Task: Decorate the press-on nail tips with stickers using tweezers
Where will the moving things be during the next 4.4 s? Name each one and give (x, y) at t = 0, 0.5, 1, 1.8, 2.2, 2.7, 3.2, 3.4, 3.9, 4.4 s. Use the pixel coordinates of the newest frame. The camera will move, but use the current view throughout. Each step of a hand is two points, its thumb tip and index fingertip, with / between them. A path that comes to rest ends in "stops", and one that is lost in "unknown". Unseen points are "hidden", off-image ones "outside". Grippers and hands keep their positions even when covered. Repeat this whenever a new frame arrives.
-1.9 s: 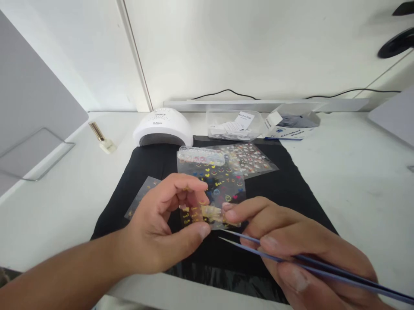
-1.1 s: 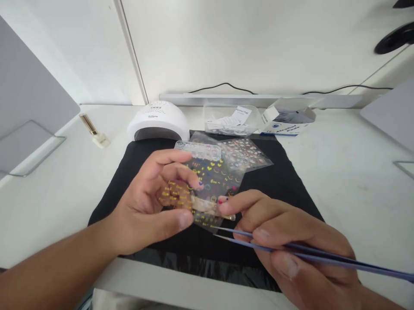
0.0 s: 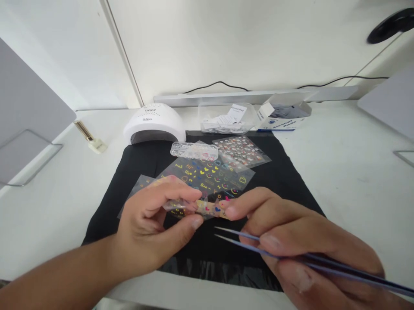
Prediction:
purple tweezers: (310, 262) (288, 251) (280, 244) (273, 241) (277, 241) (276, 240) (277, 235) (279, 237) (270, 240) (262, 231)
clear sticker sheet with yellow smileys and hearts: (206, 181) (203, 184) (202, 188) (199, 189) (198, 187) (197, 187) (193, 187) (196, 188) (203, 189) (203, 187)
left hand: (201, 213)/(212, 200) (199, 213)/(208, 204) (205, 222)/(208, 205) (199, 213)/(207, 207) (195, 214)/(206, 207) (194, 210)/(203, 201) (193, 210)/(202, 205) (198, 214)/(207, 209) (201, 225)/(216, 208) (197, 218)/(210, 211)
right hand: (275, 259)/(252, 256) (262, 253)/(248, 250) (257, 244)/(243, 241) (241, 233)/(228, 233) (242, 231)/(232, 236) (243, 234)/(235, 238) (240, 229)/(233, 238) (245, 231)/(242, 245) (265, 270)/(245, 256) unknown

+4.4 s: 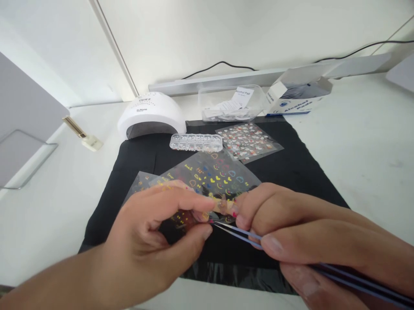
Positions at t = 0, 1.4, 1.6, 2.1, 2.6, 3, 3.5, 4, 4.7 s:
purple tweezers: hidden hidden hidden (313, 271) (314, 269) hidden hidden hidden (317, 256)
left hand: (202, 220)/(217, 213) (201, 219)/(212, 223) (201, 220)/(212, 223) (201, 218)/(212, 224) (201, 221)/(212, 227) (203, 219)/(212, 212) (200, 213)/(215, 208) (201, 221)/(220, 221) (200, 221)/(223, 232)

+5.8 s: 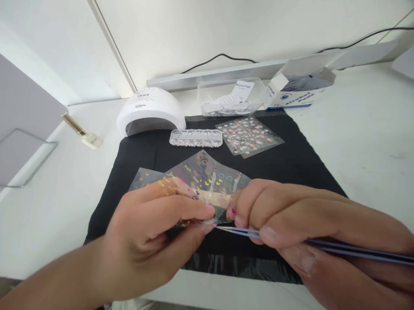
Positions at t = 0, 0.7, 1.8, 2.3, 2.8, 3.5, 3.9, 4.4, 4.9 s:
purple tweezers: hidden hidden (330, 171) (336, 185) (318, 186) (295, 183) stops
clear sticker sheet with yellow smileys and hearts: (202, 184) (198, 185) (166, 157) stops
wooden stick with press-on nail tips: (210, 197) (210, 197) (210, 197) (209, 207) (212, 205) (220, 197) stops
left hand: (200, 214)/(212, 217) (202, 215)/(211, 210) (176, 208)/(195, 170) (175, 190)/(197, 174) (183, 179)/(200, 167) (181, 171)/(195, 145) (203, 221)/(223, 236) (211, 231)/(229, 246) (212, 232)/(234, 247)
right hand: (286, 240)/(261, 259) (292, 237)/(262, 248) (264, 182)/(261, 182) (266, 189)/(263, 194) (270, 201)/(268, 206) (257, 204)/(261, 212) (255, 204)/(258, 214) (255, 204)/(258, 213) (260, 205)/(263, 213)

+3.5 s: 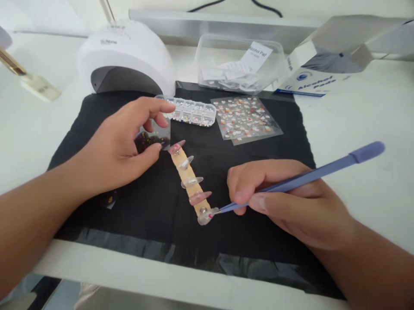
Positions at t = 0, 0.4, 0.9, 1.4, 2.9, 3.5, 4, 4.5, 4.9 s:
purple tweezers: (299, 181) (295, 177) (297, 178) (298, 179) (310, 168) (334, 162) (333, 162) (342, 160) (348, 159)
left hand: (158, 146)/(180, 113) (168, 210)/(188, 230) (177, 221)/(195, 239) (178, 222)/(200, 241) (177, 225)/(211, 231) (181, 229)/(216, 225) (199, 234)/(215, 226) (162, 163)/(175, 171) (184, 158)/(184, 165)
right hand: (240, 197)/(242, 209) (237, 197)/(237, 210) (237, 197)/(238, 209) (242, 199)/(244, 210) (254, 181)/(260, 186) (275, 163)/(281, 172) (271, 165)/(282, 173) (279, 161)/(288, 169) (281, 159)/(287, 169)

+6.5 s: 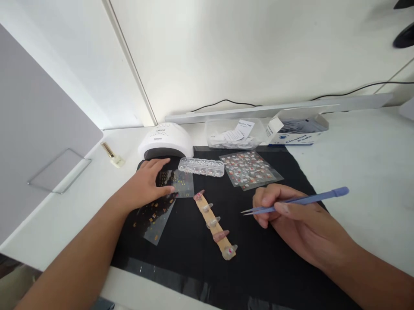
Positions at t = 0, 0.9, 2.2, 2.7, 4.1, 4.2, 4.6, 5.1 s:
purple tweezers: (296, 203) (308, 215) (283, 271) (276, 265) (280, 278) stops
clear sticker sheet with yellow smileys and hearts: (175, 183) (177, 179) (190, 207) (196, 207) (206, 216) stops
left hand: (172, 184)/(169, 160) (167, 169)/(163, 159) (187, 227)/(189, 220) (187, 230)/(192, 212) (193, 227)/(196, 204) (193, 225)/(196, 205) (193, 227)/(195, 214) (195, 230)/(198, 215)
right hand: (272, 200)/(266, 207) (285, 217)/(272, 220) (249, 268)/(225, 257) (257, 270)/(232, 254) (246, 275)/(230, 261) (245, 278)/(229, 262) (253, 274)/(237, 262) (244, 273)/(231, 260)

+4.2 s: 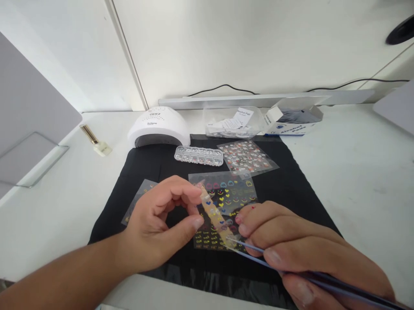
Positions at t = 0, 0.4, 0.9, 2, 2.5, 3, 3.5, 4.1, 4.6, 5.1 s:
purple tweezers: (317, 278) (323, 275) (319, 276) (324, 280) (319, 293) (312, 282) (305, 276) (304, 279) (306, 277) (307, 274)
clear sticker sheet with yellow smileys and hearts: (223, 211) (224, 212) (220, 214) (217, 221) (208, 229) (204, 226) (206, 220) (205, 222) (206, 222) (206, 226)
left hand: (201, 219)/(209, 199) (202, 221)/(208, 209) (203, 225)/(211, 210) (195, 219)/(204, 214) (210, 231)/(216, 205) (206, 224)/(216, 210) (208, 230)/(215, 215) (208, 232)/(222, 223) (211, 228)/(218, 217) (210, 228)/(216, 212)
right hand: (267, 275)/(258, 265) (280, 273)/(271, 266) (265, 270)/(262, 263) (279, 281)/(269, 274) (260, 280)/(255, 281) (267, 268)/(263, 274) (263, 272)/(261, 271) (263, 275)/(261, 271) (257, 261)/(252, 262) (260, 269)/(258, 262)

